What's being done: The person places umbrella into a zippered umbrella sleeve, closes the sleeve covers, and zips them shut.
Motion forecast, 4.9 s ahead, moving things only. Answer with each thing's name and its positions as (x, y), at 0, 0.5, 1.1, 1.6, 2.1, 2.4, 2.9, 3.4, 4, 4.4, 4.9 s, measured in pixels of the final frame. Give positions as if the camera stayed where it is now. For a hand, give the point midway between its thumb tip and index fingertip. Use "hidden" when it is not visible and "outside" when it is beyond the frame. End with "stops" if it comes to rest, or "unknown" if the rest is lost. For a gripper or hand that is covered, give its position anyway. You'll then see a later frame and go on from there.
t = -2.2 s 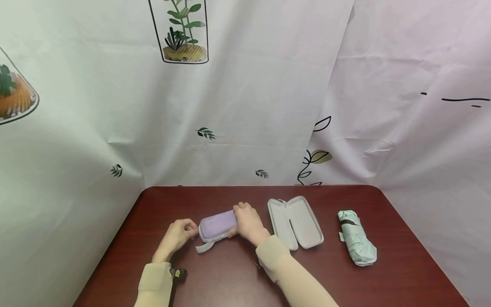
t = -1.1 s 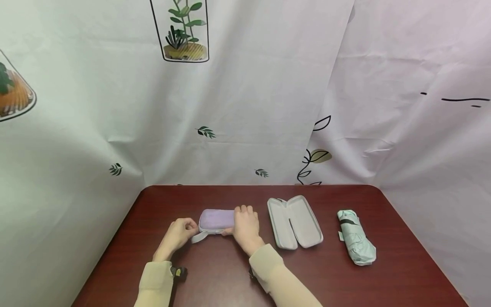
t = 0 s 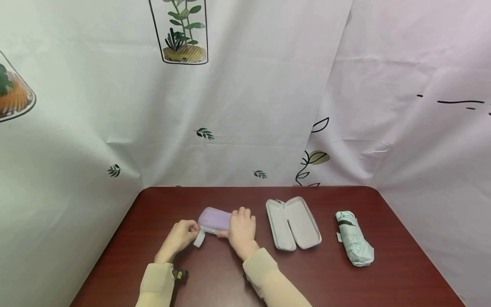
left hand: (193, 236) (194, 235) (194, 230) (197, 225) (193, 227) (190, 227) (193, 223) (202, 216) (216, 214) (221, 213) (230, 214)
right hand: (223, 229) (222, 230) (228, 231) (228, 234) (224, 239) (222, 241) (228, 237) (249, 225) (280, 219) (296, 218) (316, 217)

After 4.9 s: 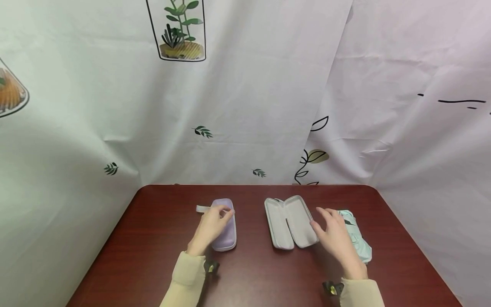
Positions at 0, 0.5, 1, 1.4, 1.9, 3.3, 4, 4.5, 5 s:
folded mint green umbrella: (354, 237) (354, 237) (354, 237) (354, 237) (354, 237) (351, 237) (348, 235) (341, 228) (331, 222)
left hand: (229, 213) (240, 215) (254, 216) (261, 217) (267, 216) (266, 221) stops
right hand: (314, 217) (332, 218) (342, 220) (345, 222) (347, 225) (350, 231) (349, 231) (343, 225) (332, 219)

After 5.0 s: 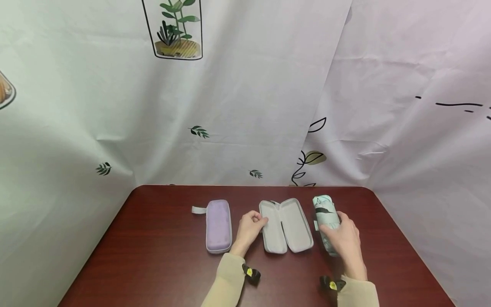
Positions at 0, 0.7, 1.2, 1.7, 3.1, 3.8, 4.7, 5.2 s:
folded mint green umbrella: (328, 225) (304, 220) (298, 222) (297, 225) (296, 227) (295, 227) (302, 228) (302, 228)
right hand: (329, 221) (304, 215) (296, 217) (296, 221) (297, 228) (301, 235) (308, 216) (306, 217)

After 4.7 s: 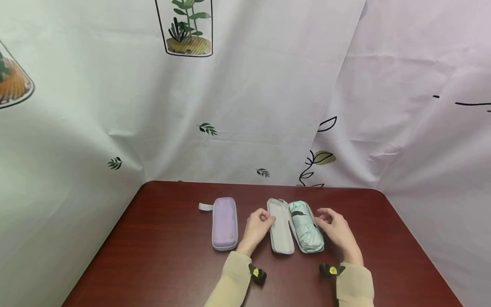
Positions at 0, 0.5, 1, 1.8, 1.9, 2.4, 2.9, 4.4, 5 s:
mint green zippered umbrella case: (295, 226) (295, 226) (296, 226) (299, 225) (299, 225) (302, 225) (304, 224) stops
left hand: (269, 220) (270, 220) (269, 212) (275, 213) (276, 213) (286, 211) (293, 209) (298, 215) (298, 216)

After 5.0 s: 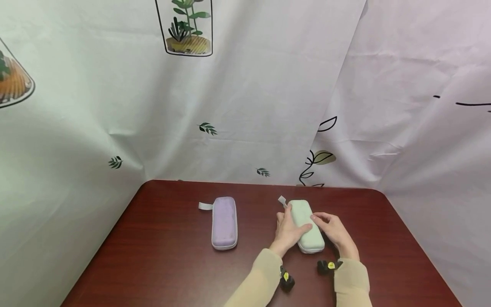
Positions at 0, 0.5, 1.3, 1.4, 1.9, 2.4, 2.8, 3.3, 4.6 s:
left hand: (298, 215) (293, 220) (294, 223) (294, 223) (294, 223) (295, 223) (291, 218) (292, 218) (279, 229)
right hand: (310, 218) (311, 217) (312, 213) (311, 213) (307, 221) (307, 225) (304, 231) (304, 232) (300, 229)

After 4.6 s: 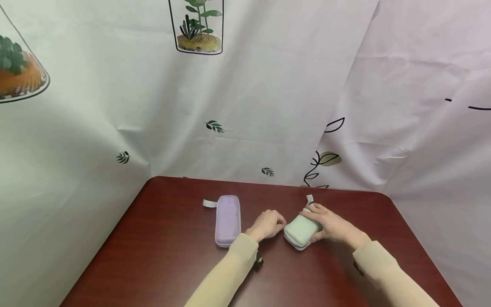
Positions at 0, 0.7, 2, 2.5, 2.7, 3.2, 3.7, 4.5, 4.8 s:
left hand: (283, 228) (276, 232) (277, 243) (282, 245) (284, 244) (285, 242) (283, 238) (283, 236) (280, 233)
right hand: (305, 230) (302, 227) (298, 225) (297, 227) (296, 228) (296, 228) (302, 222) (297, 224) (293, 224)

